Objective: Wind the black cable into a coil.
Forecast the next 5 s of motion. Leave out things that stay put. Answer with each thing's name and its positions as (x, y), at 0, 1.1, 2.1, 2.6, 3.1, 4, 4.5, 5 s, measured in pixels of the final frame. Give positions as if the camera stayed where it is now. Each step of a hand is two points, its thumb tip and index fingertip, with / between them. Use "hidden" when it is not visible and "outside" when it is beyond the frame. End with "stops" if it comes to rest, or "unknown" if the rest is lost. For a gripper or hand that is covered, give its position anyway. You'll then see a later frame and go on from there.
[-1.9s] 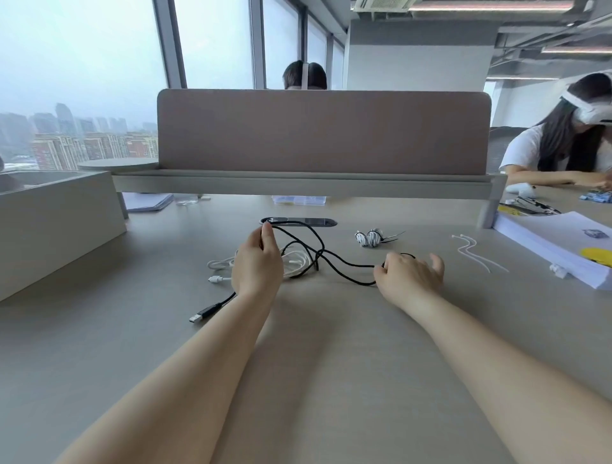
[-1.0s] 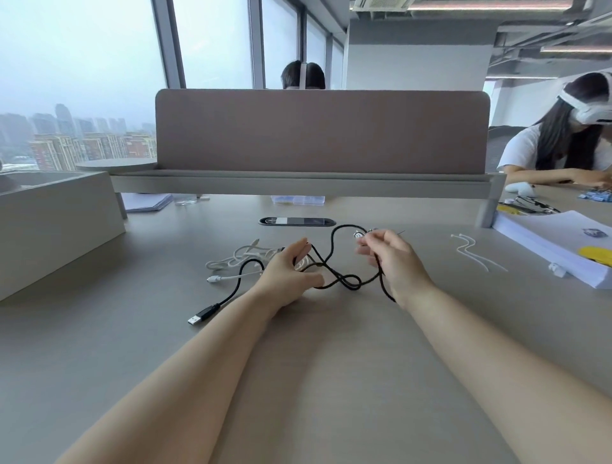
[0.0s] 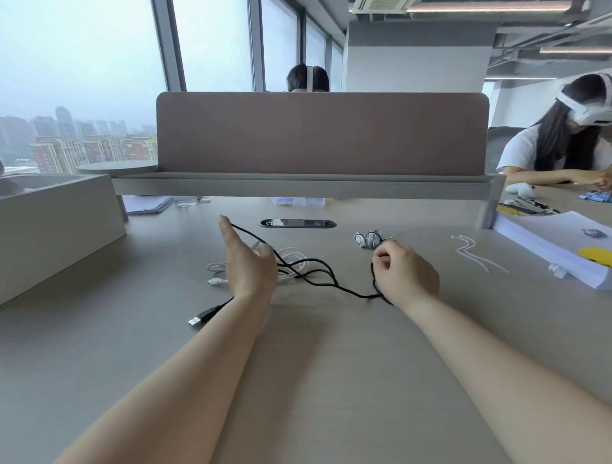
black USB cable: (311, 277) (335, 267) (333, 267) (343, 271) (319, 267) (329, 277) (335, 275) (326, 257)
left hand: (260, 246)/(223, 215) (329, 259)/(322, 246) (328, 268)/(337, 245) (315, 277)/(323, 270) (293, 259)/(302, 228) (306, 240)/(319, 234) (342, 249)/(336, 238) (314, 263)/(313, 252)
right hand: (383, 257)/(377, 255) (349, 244)/(353, 250) (335, 260)/(333, 251) (359, 244)/(362, 244) (352, 264)/(342, 264) (352, 265)/(347, 263) (344, 249)/(345, 261) (371, 215)/(366, 224)

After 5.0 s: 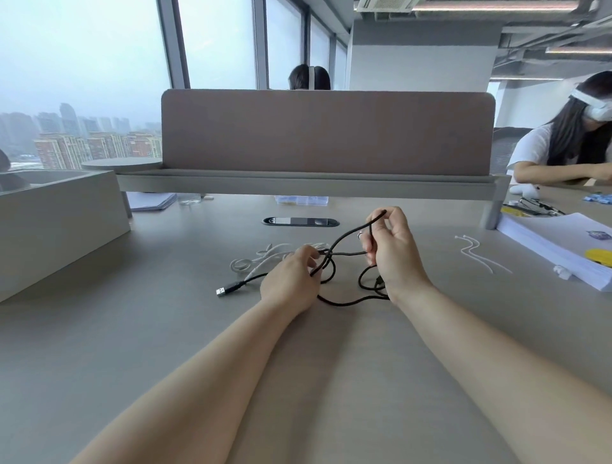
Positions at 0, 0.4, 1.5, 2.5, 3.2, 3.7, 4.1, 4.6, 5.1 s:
black USB cable: (330, 255) (321, 268) (318, 263) (318, 272) (299, 239) (309, 238) (341, 238) (336, 232) (304, 256)
left hand: (318, 261)/(317, 250) (313, 265)/(300, 252) (310, 256)/(306, 246) (266, 220)/(294, 217) (208, 231)/(225, 234) (205, 235)/(207, 248) (344, 247)/(336, 214) (291, 234)/(296, 242) (372, 282)/(360, 265)
right hand: (376, 214)/(371, 223) (357, 225)/(361, 239) (328, 276)/(341, 274) (336, 249)/(348, 249) (387, 228)/(388, 234) (430, 232)/(430, 238) (355, 238)/(354, 246) (409, 221)/(403, 231) (362, 238)/(357, 230)

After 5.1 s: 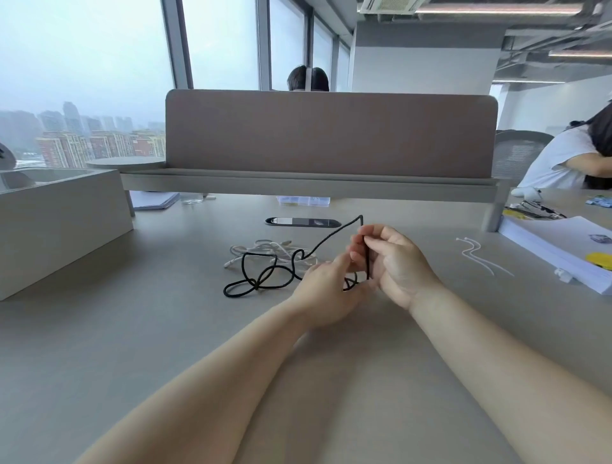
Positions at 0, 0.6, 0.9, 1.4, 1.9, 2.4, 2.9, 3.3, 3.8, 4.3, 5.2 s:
black USB cable: (306, 256) (345, 256) (332, 281) (333, 256) (332, 268) (340, 252) (337, 255) (335, 254) (338, 257) (326, 269) (337, 260)
left hand: (374, 283)/(362, 266) (311, 224)/(319, 241) (336, 242)/(338, 260) (311, 222)/(318, 238) (337, 243)/(339, 259) (327, 240)/(334, 250) (326, 227)/(331, 243) (300, 220)/(317, 229) (290, 220)/(305, 231) (320, 233)/(331, 251) (339, 233)/(345, 263)
right hand: (365, 239)/(360, 231) (413, 257)/(404, 247) (336, 247)/(330, 250) (391, 243)/(387, 243) (347, 257)/(332, 237) (394, 243)/(386, 244) (355, 238)/(354, 242) (346, 250)/(345, 252) (321, 272)/(314, 267) (333, 253)/(335, 256) (345, 246)/(345, 252)

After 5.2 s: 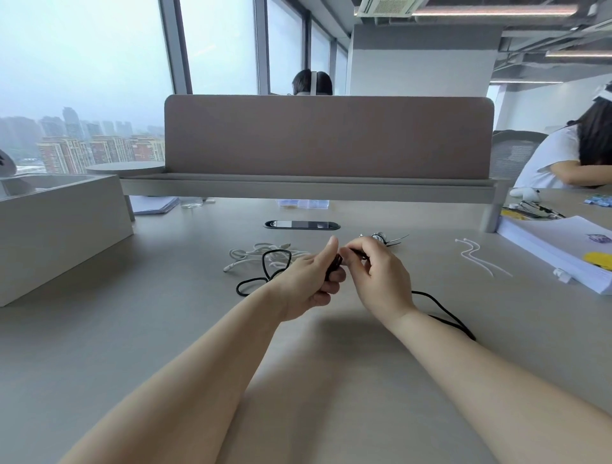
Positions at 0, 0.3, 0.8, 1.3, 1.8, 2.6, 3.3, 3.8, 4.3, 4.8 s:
black USB cable: (336, 263) (344, 261) (334, 262) (319, 271) (323, 268) (340, 254) (317, 270) (332, 264) (349, 257) (320, 254)
left hand: (337, 236)/(343, 265) (343, 249)/(349, 267) (310, 237)/(328, 245) (306, 232)/(322, 236) (321, 248)/(330, 257) (335, 245)/(345, 260) (305, 231)/(320, 237) (328, 255)/(334, 266) (350, 253)/(352, 267) (306, 223)/(323, 238)
right hand: (343, 249)/(344, 255) (349, 245)/(348, 254) (346, 246)/(345, 257) (320, 277)/(323, 282) (329, 265)/(331, 264) (352, 242)/(354, 253) (321, 282)/(325, 288) (342, 251)/(348, 257) (359, 239)/(356, 252) (325, 264)/(330, 269)

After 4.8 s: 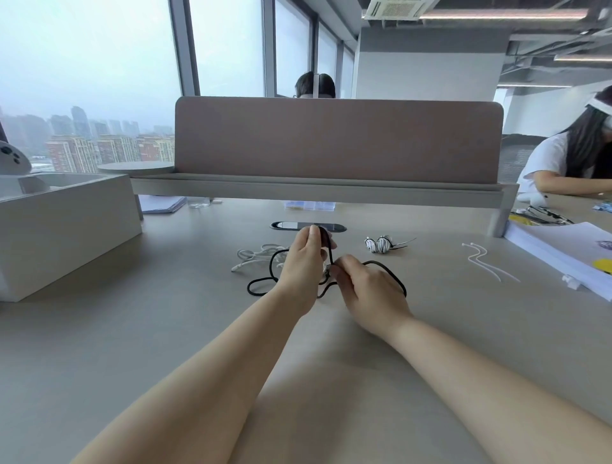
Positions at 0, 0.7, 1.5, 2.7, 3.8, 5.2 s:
black USB cable: (329, 256) (323, 257) (351, 264) (352, 273) (325, 254) (314, 274)
left hand: (315, 226)/(332, 240) (318, 236)/(329, 249) (348, 246)/(358, 261) (353, 253)/(357, 273) (312, 224)/(327, 238) (286, 231)/(299, 240)
right hand: (334, 267)/(338, 271) (329, 270)/(339, 284) (364, 242)/(362, 260) (352, 247)/(361, 260) (331, 266)/(337, 270) (349, 283)/(341, 282)

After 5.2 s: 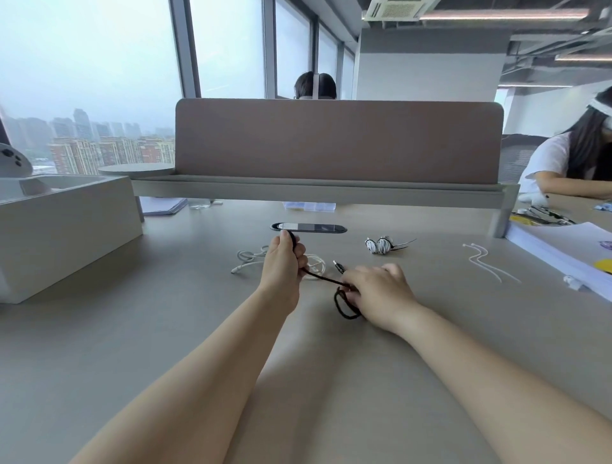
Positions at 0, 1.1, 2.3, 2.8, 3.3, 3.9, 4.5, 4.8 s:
black USB cable: (314, 275) (331, 268) (322, 259) (316, 274) (344, 275) (327, 253) (320, 258) (326, 268)
left hand: (286, 233)/(298, 241) (330, 253)/(330, 266) (309, 232)/(326, 244) (305, 238)/(309, 252) (348, 256)/(347, 276) (319, 237)/(329, 257) (312, 234)/(325, 247) (325, 252)/(327, 268)
right hand: (349, 284)/(341, 283) (336, 261)/(339, 270) (328, 273)/(330, 282) (318, 278)/(317, 279) (353, 249)/(356, 260) (332, 262)/(333, 284) (324, 284)/(327, 289) (327, 260)/(335, 282)

